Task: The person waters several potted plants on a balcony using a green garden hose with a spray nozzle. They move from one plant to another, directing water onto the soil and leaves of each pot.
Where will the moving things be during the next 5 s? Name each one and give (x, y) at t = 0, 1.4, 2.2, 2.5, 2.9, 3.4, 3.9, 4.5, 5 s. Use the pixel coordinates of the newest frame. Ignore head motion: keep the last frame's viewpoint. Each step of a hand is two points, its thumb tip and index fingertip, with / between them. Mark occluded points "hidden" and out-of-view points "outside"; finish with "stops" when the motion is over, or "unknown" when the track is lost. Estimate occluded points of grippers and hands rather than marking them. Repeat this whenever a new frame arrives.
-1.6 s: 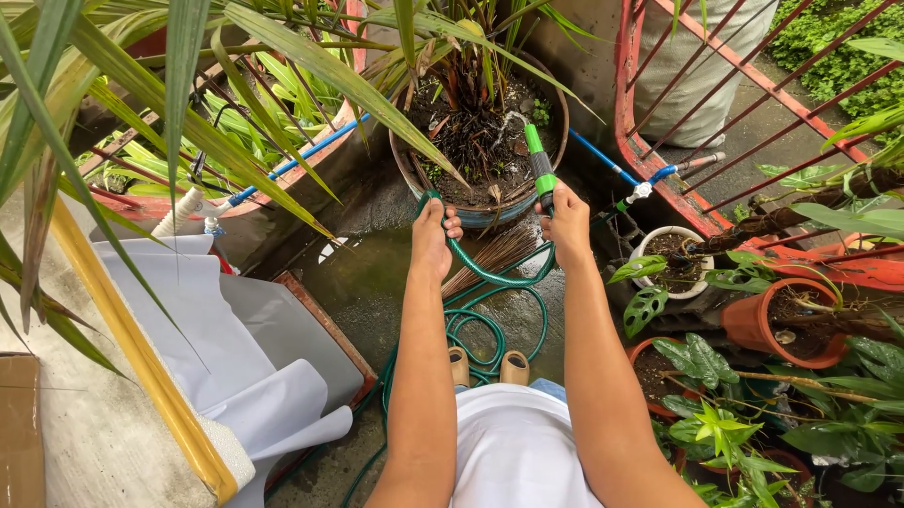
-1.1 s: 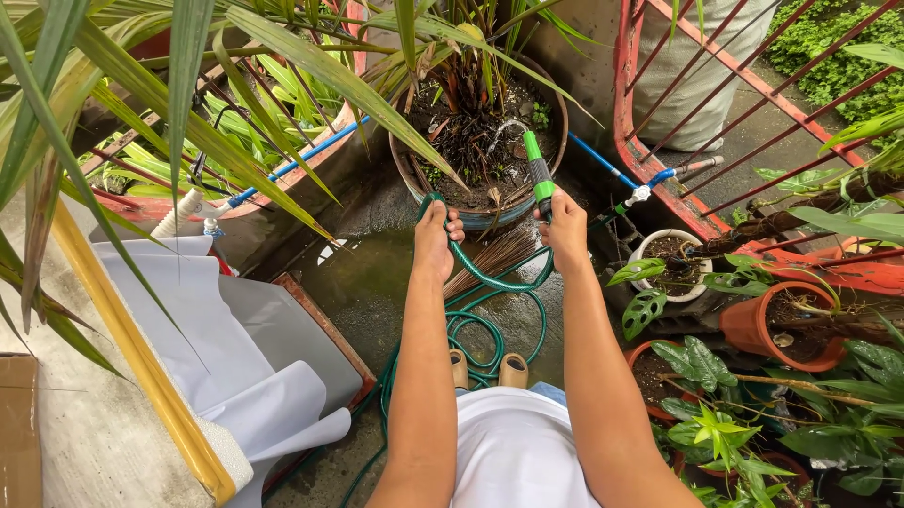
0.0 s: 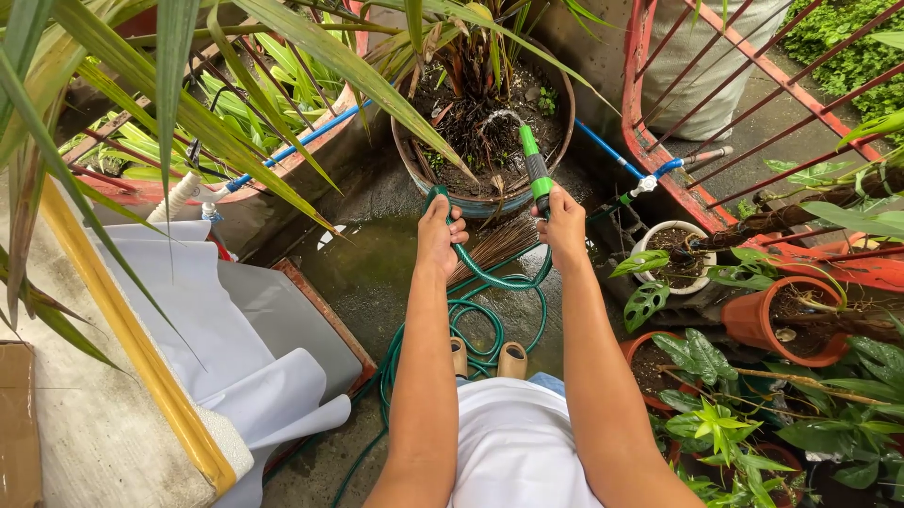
green garden hose with spray nozzle: (537, 169) (538, 171) (528, 167) (517, 167) (516, 166) (520, 166) (518, 169) (523, 170) (545, 171)
left hand: (442, 200)/(452, 193) (441, 202)/(449, 196) (434, 203)/(443, 196) (425, 207)/(434, 200) (422, 205)/(431, 200) (427, 205)/(436, 200) (425, 207)/(435, 202) (431, 207)/(441, 203) (448, 205)/(456, 205)
right hand: (556, 188)/(546, 180) (557, 190)/(547, 182) (547, 187)/(538, 179) (538, 186)/(528, 178) (535, 184)/(526, 176) (540, 185)/(533, 177) (537, 188)/(528, 179) (541, 189)/(532, 181) (562, 190)/(553, 182)

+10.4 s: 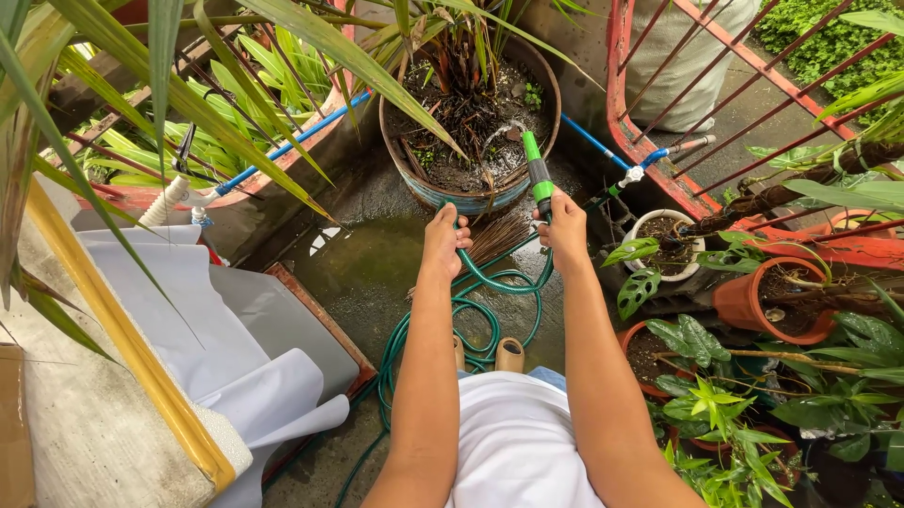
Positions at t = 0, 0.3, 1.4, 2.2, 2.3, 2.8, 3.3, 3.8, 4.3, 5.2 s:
green garden hose with spray nozzle: (538, 174) (539, 174) (531, 180) (534, 177) (536, 177) (539, 177) (537, 178) (527, 177) (519, 166) (524, 167)
left hand: (449, 208)/(458, 208) (449, 208)/(458, 207) (444, 217)/(454, 217) (446, 215)/(457, 216) (448, 214)/(459, 215) (452, 213)/(462, 213) (450, 215)/(459, 218) (440, 216)/(450, 219) stops
right hand: (557, 192)/(548, 185) (557, 192)/(547, 184) (551, 199)/(540, 191) (554, 197)/(544, 189) (556, 196)/(546, 188) (558, 197)/(548, 188) (556, 198)/(545, 191) (545, 197)/(535, 188) (538, 185)/(528, 178) (542, 186)/(532, 178)

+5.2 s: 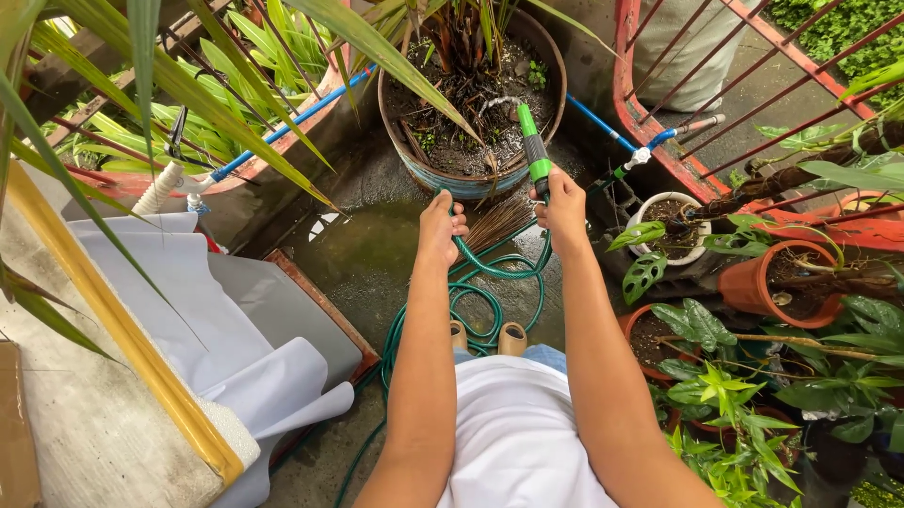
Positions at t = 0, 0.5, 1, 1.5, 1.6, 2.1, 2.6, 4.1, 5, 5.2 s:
green garden hose with spray nozzle: (535, 151) (525, 132) (549, 82) (545, 71) (543, 69) (569, 30) (536, 71) (539, 82) (546, 91) (547, 91)
left hand: (443, 195)/(452, 201) (437, 180)/(445, 186) (455, 149)/(467, 155) (451, 144)/(465, 151) (448, 141)/(464, 148) (439, 140)/(447, 140) (446, 158)/(453, 159) (447, 151)/(458, 158) stops
right hand: (555, 171)/(544, 162) (544, 154)/(534, 145) (572, 100)/(558, 94) (559, 94)/(553, 82) (557, 92)/(553, 83) (580, 56)/(583, 46) (553, 85)/(549, 83) (553, 97)/(548, 95) (562, 104)/(556, 104) (563, 104)/(557, 104)

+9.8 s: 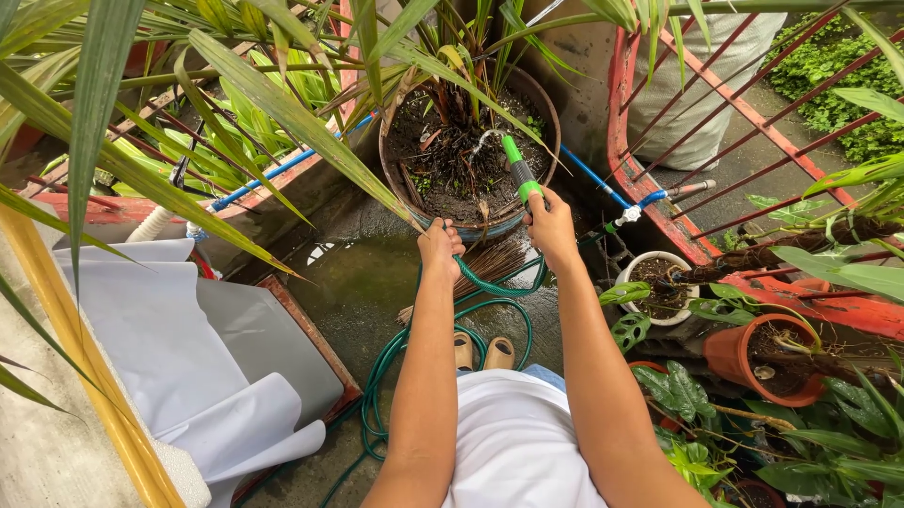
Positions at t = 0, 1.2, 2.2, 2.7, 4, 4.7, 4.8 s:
green garden hose with spray nozzle: (523, 174) (523, 172) (523, 174) (524, 172) (516, 148) (508, 145) (507, 143)
left hand: (439, 221)/(451, 223) (439, 220)/(451, 223) (440, 220)/(453, 224) (440, 217)/(452, 221) (439, 186)/(437, 195) (430, 182)/(434, 187) (430, 183)/(433, 189)
right hand: (533, 192)/(530, 188) (534, 190)/(532, 186) (533, 193)/(532, 189) (533, 189)/(531, 187) (524, 160)/(521, 163) (516, 158)/(513, 159) (515, 158)/(512, 159)

